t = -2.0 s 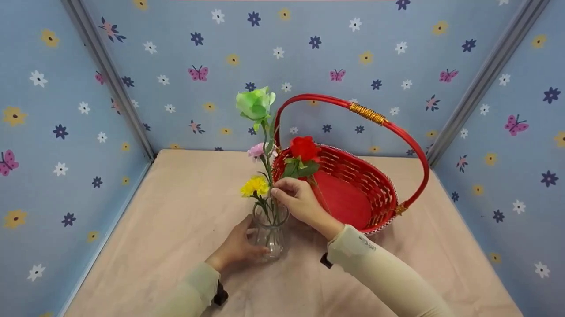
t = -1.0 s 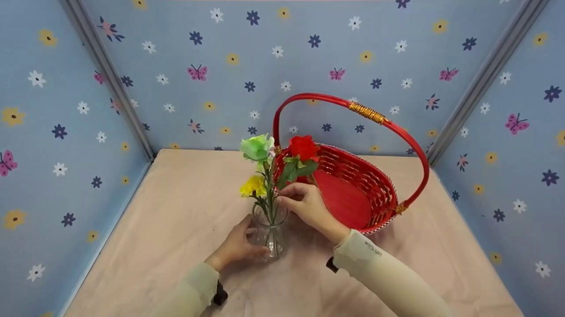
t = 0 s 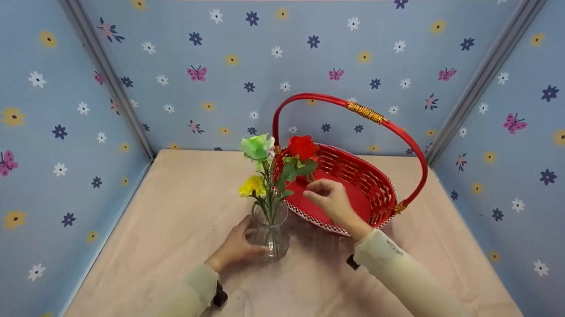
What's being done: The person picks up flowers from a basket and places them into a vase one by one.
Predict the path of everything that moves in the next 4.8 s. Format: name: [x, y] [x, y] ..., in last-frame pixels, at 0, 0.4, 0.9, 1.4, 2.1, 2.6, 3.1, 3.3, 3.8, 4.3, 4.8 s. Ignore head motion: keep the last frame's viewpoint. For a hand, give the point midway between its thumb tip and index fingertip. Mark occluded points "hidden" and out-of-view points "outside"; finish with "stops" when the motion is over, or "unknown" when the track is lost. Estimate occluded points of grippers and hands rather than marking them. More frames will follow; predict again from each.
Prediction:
red artificial rose: [311, 175] [311, 175] [311, 175] [311, 175] [311, 175] [311, 175] [311, 175] [311, 175] [318, 172] [323, 156] [325, 151]
right hand: [299, 188] [310, 181] [312, 174] [313, 171] [315, 178] [315, 184] [315, 191] [313, 194] [318, 190] [323, 173] [325, 171]

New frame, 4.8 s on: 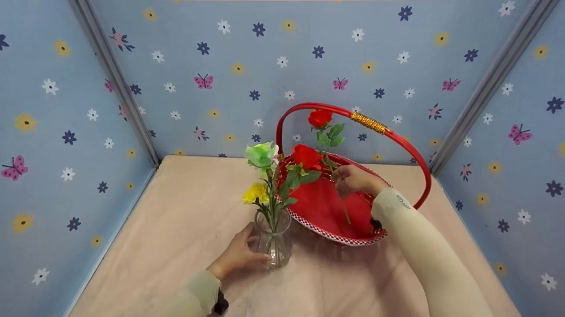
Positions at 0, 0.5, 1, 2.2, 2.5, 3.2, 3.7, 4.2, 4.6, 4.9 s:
red artificial rose: [328, 160] [332, 159] [331, 162] [334, 152] [330, 147] [319, 147] [306, 148] [301, 152] [291, 165] [287, 172]
right hand: [328, 180] [333, 183] [331, 192] [331, 182] [323, 176] [297, 174] [285, 172] [281, 174] [275, 187] [273, 192]

